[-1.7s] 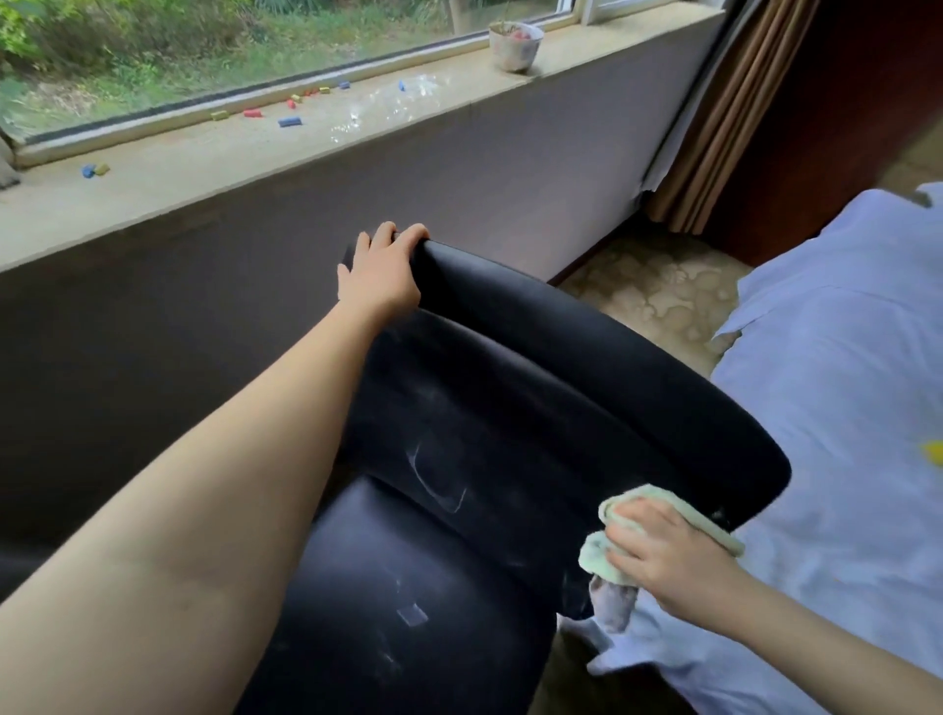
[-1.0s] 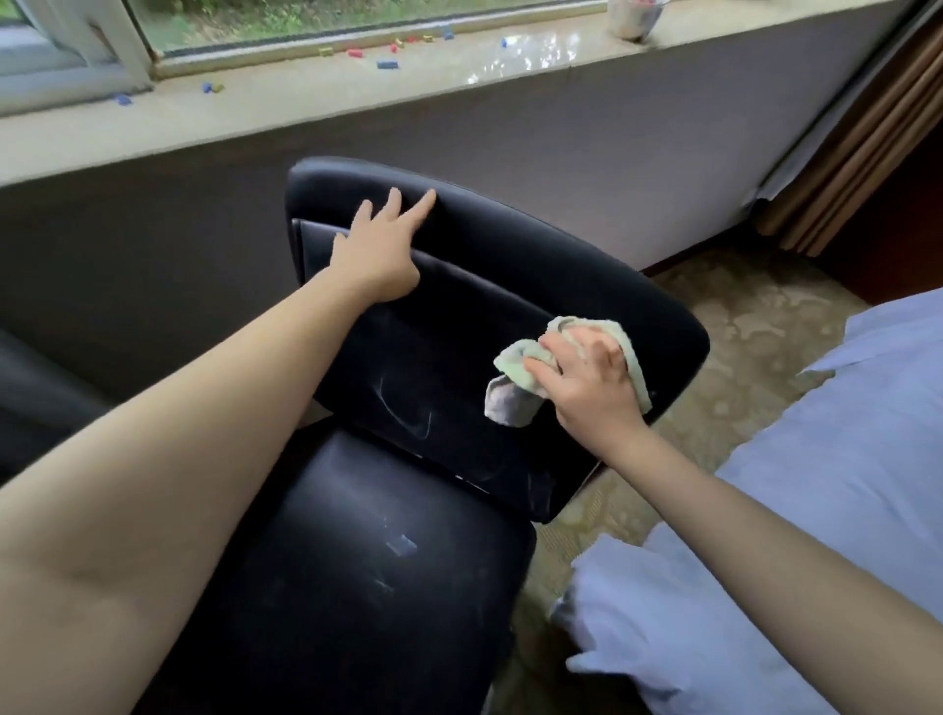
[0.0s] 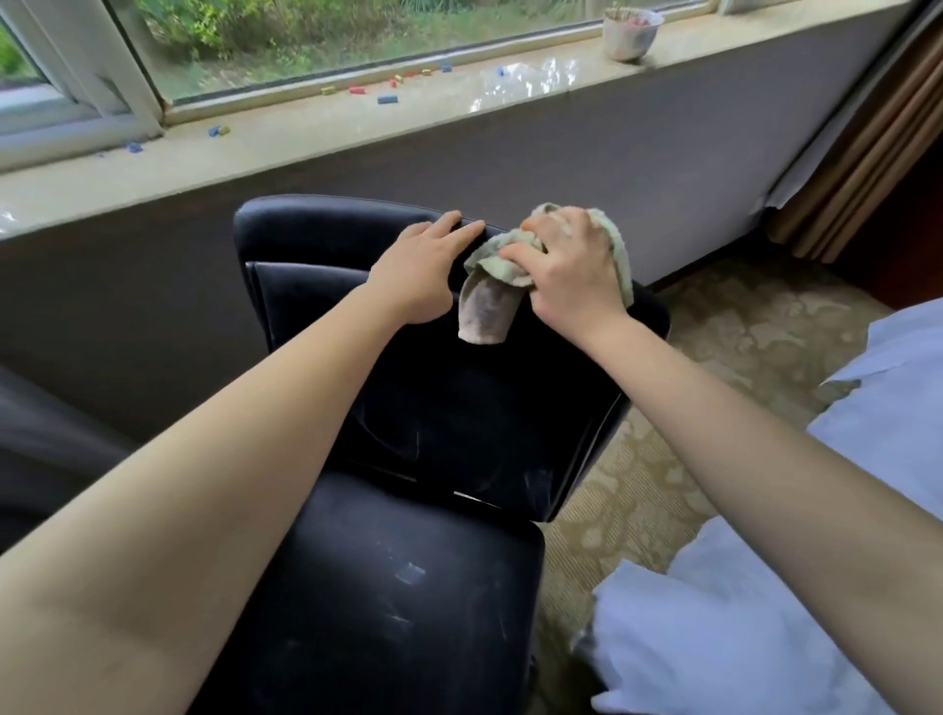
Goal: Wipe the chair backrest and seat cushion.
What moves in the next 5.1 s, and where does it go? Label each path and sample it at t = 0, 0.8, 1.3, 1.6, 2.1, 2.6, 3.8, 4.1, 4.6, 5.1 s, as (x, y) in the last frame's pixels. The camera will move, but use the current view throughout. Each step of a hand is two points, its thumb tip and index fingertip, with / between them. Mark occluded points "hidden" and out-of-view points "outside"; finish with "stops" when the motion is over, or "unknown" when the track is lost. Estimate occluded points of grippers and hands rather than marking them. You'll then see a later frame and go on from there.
light green cleaning cloth: (530, 262) (576, 317) (574, 550) (601, 357) (569, 393) (485, 426) (454, 414) (483, 508) (443, 371) (418, 410)
black leather swivel chair: (420, 457) (459, 482) (484, 522) (470, 548) (481, 540) (474, 536) stops
left hand: (442, 280)/(477, 210) (333, 559)/(346, 491) (215, 656)/(249, 608) (212, 683)/(240, 638) (323, 635)/(336, 592) (318, 558)/(316, 535) (367, 523)/(366, 513) (367, 524)/(369, 509) (366, 523)/(369, 506) (362, 512)/(363, 504)
right hand: (534, 261)/(517, 253) (601, 309)/(626, 281) (585, 581)/(565, 537) (601, 331)/(631, 299) (568, 385)/(580, 376) (497, 438)/(489, 435) (437, 436)/(457, 407) (441, 511)/(458, 499) (442, 371)/(450, 350) (413, 433)/(414, 421)

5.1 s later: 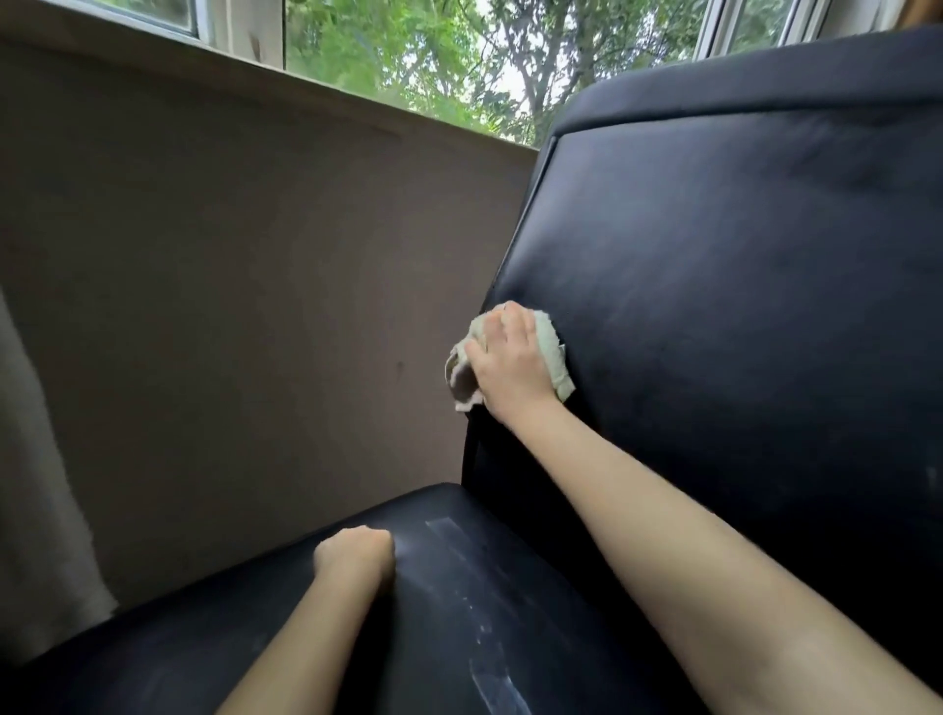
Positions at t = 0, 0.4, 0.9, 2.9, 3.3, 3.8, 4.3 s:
light green cleaning cloth: (501, 357) (611, 269) (581, 418) (879, 354) (866, 402) (776, 528) (787, 297)
black leather swivel chair: (619, 472) (619, 472) (619, 472) (619, 472) (619, 472) (628, 547) (599, 531)
left hand: (381, 557)/(377, 555) (393, 549)/(385, 540) (404, 543)/(388, 545) (382, 567)/(384, 553) (497, 547)/(497, 512) (653, 437)/(696, 363) (611, 424)/(662, 354)
right hand: (488, 399)/(491, 379) (594, 256)/(590, 230) (563, 431)/(576, 432) (846, 385)/(829, 355) (849, 435)/(832, 412) (751, 514)/(732, 502) (787, 307)/(771, 281)

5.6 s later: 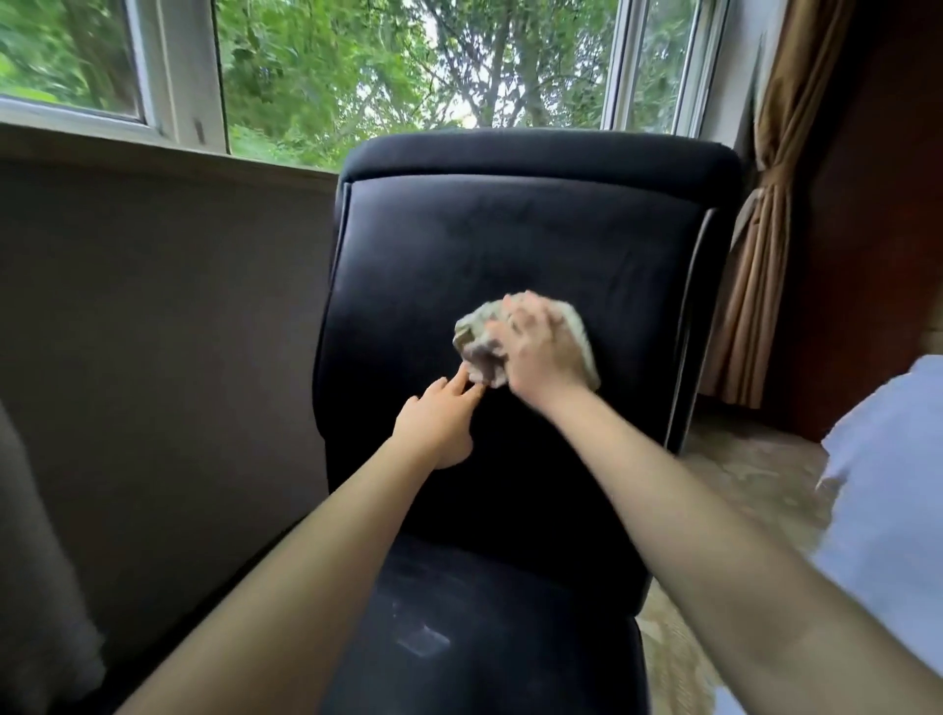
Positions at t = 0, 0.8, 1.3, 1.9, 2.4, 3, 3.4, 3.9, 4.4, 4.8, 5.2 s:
light green cleaning cloth: (513, 336) (489, 246) (413, 355) (386, 282) (366, 384) (471, 357) (492, 509) (460, 576) (433, 480) (559, 533) (476, 489)
black leather swivel chair: (494, 494) (451, 490) stops
left hand: (455, 427)/(485, 372) (315, 521)/(330, 497) (295, 560)/(264, 538) (343, 612)/(303, 577) (344, 620)/(316, 580) (364, 607)/(346, 526) (202, 623)/(207, 590) (191, 652)/(206, 640) (206, 631)/(217, 635) (216, 621)/(223, 615) (307, 624)/(258, 587)
right hand: (500, 356)/(501, 343) (486, 231)/(491, 214) (403, 354)/(378, 334) (375, 277)/(356, 258) (372, 399)/(382, 403) (451, 362)/(458, 352) (486, 523)/(486, 515) (453, 572)/(450, 552) (458, 468)/(438, 455) (591, 579)/(582, 583) (496, 536)/(494, 537)

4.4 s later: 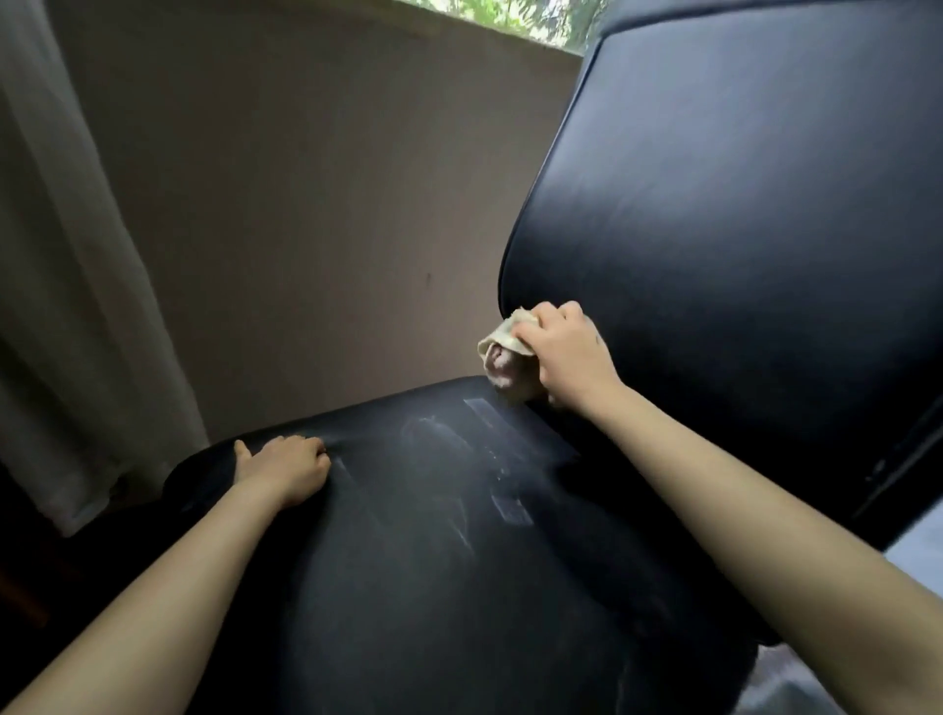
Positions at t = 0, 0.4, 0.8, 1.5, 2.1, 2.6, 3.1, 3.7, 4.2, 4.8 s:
light green cleaning cloth: (523, 354) (639, 419) (553, 373) (621, 424) (593, 392) (646, 448) (651, 467) (666, 476) (679, 483) (618, 472)
left hand: (317, 451)/(323, 458) (326, 444)/(328, 443) (400, 461)/(352, 428) (420, 460)/(376, 417) (421, 453)/(383, 409) (434, 455)/(398, 415) (403, 467)/(350, 420) (402, 466)/(349, 410) (403, 467)/(348, 420) (407, 470)/(347, 422)
right hand: (550, 344)/(529, 330) (665, 463)/(657, 464) (568, 418)/(565, 419) (607, 479)/(603, 468) (575, 432)/(573, 425) (624, 511)/(613, 500) (659, 497)/(663, 526) unknown

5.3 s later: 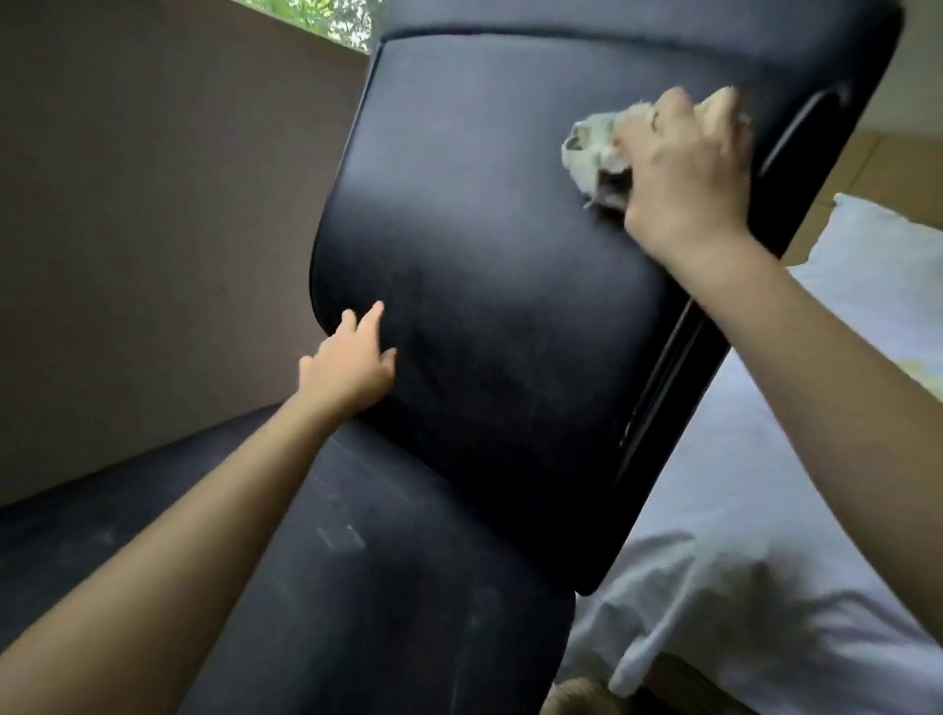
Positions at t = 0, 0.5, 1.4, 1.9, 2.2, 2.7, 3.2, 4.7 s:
light green cleaning cloth: (616, 155) (541, 260) (560, 149) (546, 97) (456, 390) (402, 361) (395, 138) (391, 349)
black leather swivel chair: (457, 420) (460, 405) (449, 389) (447, 381) (436, 391) (428, 396) (439, 379) (405, 436)
left hand: (394, 344)/(379, 301) (468, 240)/(469, 257) (428, 292)/(451, 239) (397, 292)/(417, 237) (385, 298)/(398, 250) (345, 315)/(346, 269) (361, 303)/(373, 263) outside
right hand: (662, 162)/(654, 131) (568, 238)/(562, 240) (590, 145)/(584, 138) (588, 90)/(588, 61) (472, 385)/(481, 388) (445, 367)/(446, 345) (412, 113)/(402, 101) (420, 400)/(410, 374)

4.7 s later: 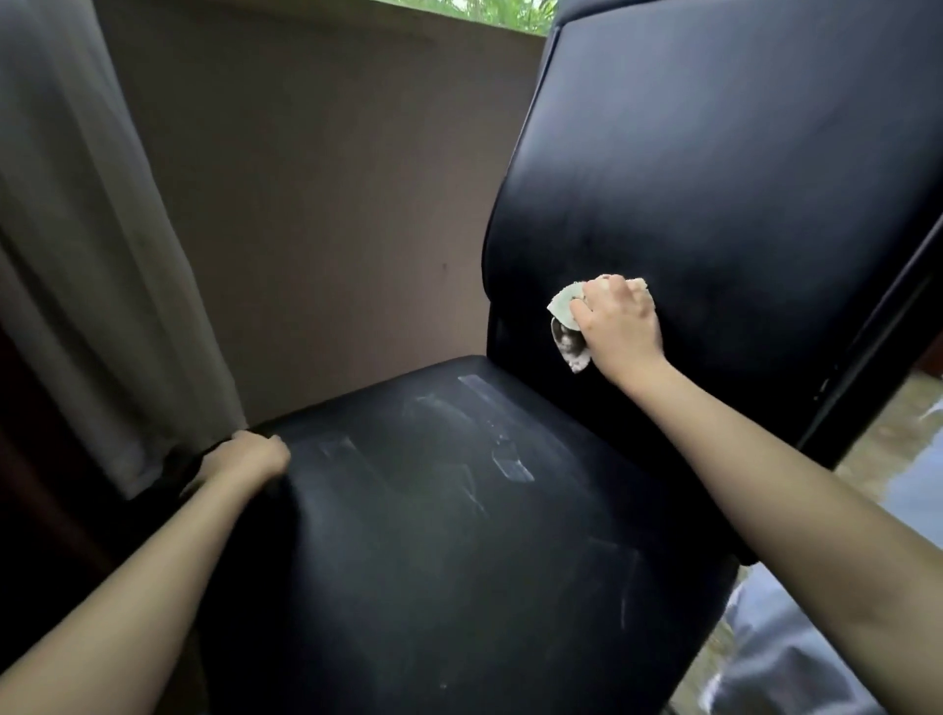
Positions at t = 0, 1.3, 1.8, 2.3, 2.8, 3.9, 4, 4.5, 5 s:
light green cleaning cloth: (581, 320) (583, 342) (483, 390) (410, 443) (406, 442) (413, 481) (402, 451) (327, 492) (338, 405)
black leather swivel chair: (582, 405) (591, 415) (542, 445) stops
left hand: (268, 440)/(232, 451) (264, 435)/(250, 424) (239, 459)/(228, 454) (241, 460)/(229, 455) (243, 456)/(233, 452) (171, 498)/(181, 500) (172, 526)/(184, 529) (206, 553)/(232, 564) (211, 545)/(229, 542)
right hand: (601, 372)/(595, 345) (621, 348)/(605, 336) (480, 371)/(477, 358) (403, 434)/(388, 422) (397, 428)/(374, 421) (396, 469)/(386, 457) (383, 441)/(384, 434) (304, 497)/(309, 486) (317, 399)/(331, 386)

